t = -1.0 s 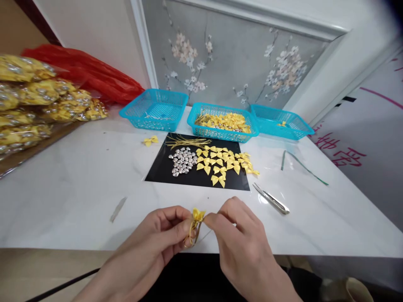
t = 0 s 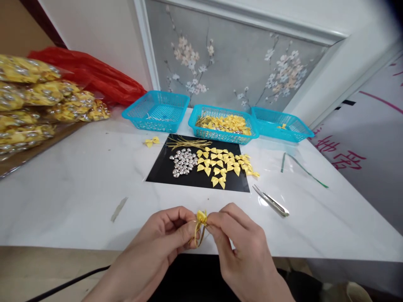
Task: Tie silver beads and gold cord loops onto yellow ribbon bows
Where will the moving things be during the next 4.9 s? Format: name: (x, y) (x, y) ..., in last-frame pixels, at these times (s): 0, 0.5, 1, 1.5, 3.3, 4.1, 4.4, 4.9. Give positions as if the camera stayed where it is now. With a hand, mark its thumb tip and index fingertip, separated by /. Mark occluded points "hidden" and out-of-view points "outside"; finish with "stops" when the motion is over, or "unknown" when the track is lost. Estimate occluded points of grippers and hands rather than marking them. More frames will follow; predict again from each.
yellow ribbon bow with silver bead and gold loop: (201, 219) (201, 220) (199, 214) (190, 209) (190, 220) (196, 226) (196, 224) (194, 219)
sewing needle with thread: (206, 223) (201, 223) (195, 223) (180, 243) (223, 244) hidden hidden hidden
left hand: (205, 220)/(198, 233) (204, 220)/(199, 235) (196, 221)/(194, 226) (186, 224)/(189, 226) (184, 219)/(183, 231) (180, 226)/(192, 232) (182, 225)/(193, 233) (193, 220)/(195, 233)
right hand: (217, 225)/(200, 229) (213, 224)/(205, 229) (196, 230)/(191, 244) (184, 239)/(180, 256) (232, 235)/(219, 242) (194, 221)/(200, 240) (195, 226)/(198, 241) (196, 219)/(200, 236)

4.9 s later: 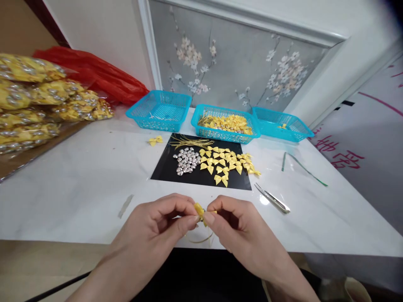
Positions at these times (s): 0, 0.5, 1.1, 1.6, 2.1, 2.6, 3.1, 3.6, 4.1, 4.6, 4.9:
sewing needle with thread: hidden hidden hidden (197, 218) (197, 216) (199, 219) (199, 217) (201, 216) (201, 215) (204, 215) (204, 213)
left hand: (200, 214)/(202, 226) (202, 209)/(200, 207) (193, 213)/(193, 214) (193, 214)/(193, 214) (194, 213)/(193, 213) (193, 208)/(194, 214) (195, 208)/(196, 218) (196, 211)/(196, 216) (198, 211)/(196, 215) (194, 213)/(194, 212) (198, 211)/(193, 209)
right hand: (203, 213)/(206, 229) (202, 211)/(206, 225) (252, 211)/(243, 231) (211, 224)/(192, 215) (214, 226)/(196, 216) (213, 228)/(197, 220) (212, 228)/(196, 217) (215, 225)/(197, 218) (213, 216)/(198, 222) (217, 221)/(203, 222) (217, 220)/(203, 220)

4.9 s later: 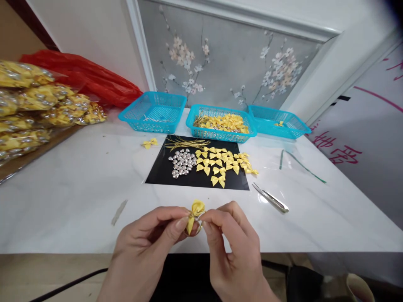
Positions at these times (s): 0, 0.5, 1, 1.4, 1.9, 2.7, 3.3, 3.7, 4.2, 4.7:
yellow ribbon bow with silver bead and gold loop: (195, 216) (195, 217) (198, 218) (197, 219) (196, 220) (202, 222) (204, 226) (202, 225) (194, 231) (188, 220)
sewing needle with thread: (198, 219) (200, 217) (204, 218) (203, 218) (202, 219) (217, 224) hidden hidden hidden hidden
left hand: (192, 217)/(187, 216) (193, 216)/(193, 222) (198, 216)/(197, 223) (198, 220)/(195, 223) (202, 220)/(196, 226) (199, 225)/(204, 229) (193, 222)/(205, 226) (204, 223)/(205, 224) (191, 222)/(197, 230) (186, 223)/(195, 227)
right hand: (212, 226)/(196, 226) (212, 219)/(200, 227) (214, 219)/(201, 225) (215, 220)/(196, 220) (213, 221)/(196, 224) (216, 215)/(213, 209) (212, 209)/(211, 224) (220, 213)/(213, 214) (205, 220)/(193, 236) (201, 216)/(190, 224)

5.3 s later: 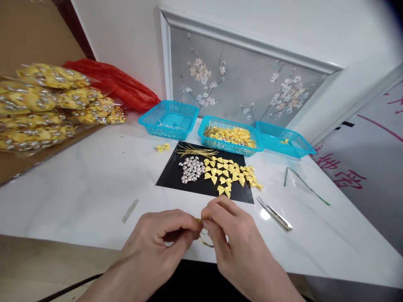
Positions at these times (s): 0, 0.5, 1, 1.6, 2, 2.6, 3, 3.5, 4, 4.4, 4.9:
yellow ribbon bow with silver bead and gold loop: (200, 225) (204, 223) (204, 223) (207, 228) (211, 224) (198, 214) (205, 216) (210, 219) (211, 217) (211, 219) (209, 221)
sewing needle with thread: hidden hidden (245, 235) (237, 210) (232, 197) (234, 233) (234, 249) (226, 238) (220, 229) (216, 223) (223, 216)
left hand: (192, 227)/(203, 243) (192, 228)/(206, 236) (194, 228)/(201, 236) (197, 228)/(204, 228) (205, 227)/(206, 229) (194, 217)/(192, 215) (201, 219)/(201, 224) (203, 225)/(209, 234) (208, 220)/(211, 240) (205, 223)/(211, 240) (205, 223)/(207, 245)
right hand: (209, 219)/(201, 233) (228, 204)/(218, 217) (272, 211)/(276, 214) (215, 220)/(216, 236) (240, 209)/(227, 204) (256, 244)/(235, 236) (254, 233)/(240, 236) (258, 232)/(240, 221) (215, 250)/(206, 257) (226, 228)/(215, 231) (234, 226)/(222, 221)

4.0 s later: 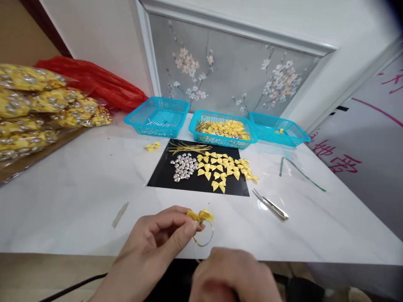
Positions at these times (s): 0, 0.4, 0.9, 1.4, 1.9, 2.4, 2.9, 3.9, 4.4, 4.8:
yellow ribbon bow with silver bead and gold loop: (200, 218) (200, 219) (199, 222) (202, 221) (200, 224) (199, 223) (198, 223) (199, 225) (198, 221) (201, 227)
sewing needle with thread: (210, 230) (206, 223) (212, 216) hidden hidden hidden hidden (218, 223) (215, 224) (218, 219)
left hand: (197, 221)/(201, 241) (194, 224)/(201, 242) (194, 224)/(198, 247) (204, 230)/(207, 241) (197, 223)/(199, 236) (198, 222)/(198, 235) (202, 224)/(204, 231) (196, 218)/(189, 238) (204, 217)/(181, 232) (208, 230)/(201, 235)
right hand: (205, 253)/(196, 260) (217, 228)/(205, 232) (225, 225)/(211, 222) (184, 256)/(177, 265) (220, 225)/(204, 231) (217, 224)/(201, 227) (212, 226)/(197, 229) (225, 207)/(223, 224) (222, 212)/(218, 226) (229, 216)/(221, 228)

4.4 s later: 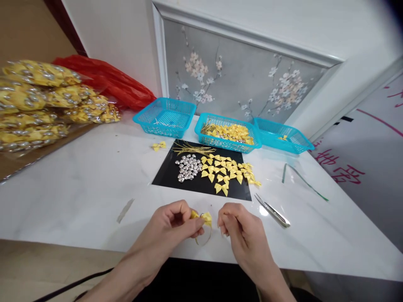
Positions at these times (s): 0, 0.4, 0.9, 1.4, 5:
yellow ribbon bow with silver bead and gold loop: (202, 220) (205, 227) (207, 225) (216, 213) (215, 209)
metal thread snips: (274, 211) (274, 211) (274, 211) (272, 203) hidden
left hand: (208, 217)/(186, 230) (212, 230)/(205, 234) (210, 224)/(209, 230) (222, 215)/(219, 214) (215, 214)/(211, 212)
right hand: (226, 213)/(221, 227) (233, 217)/(225, 229) (263, 207)/(257, 216) (275, 205)/(274, 200) unknown

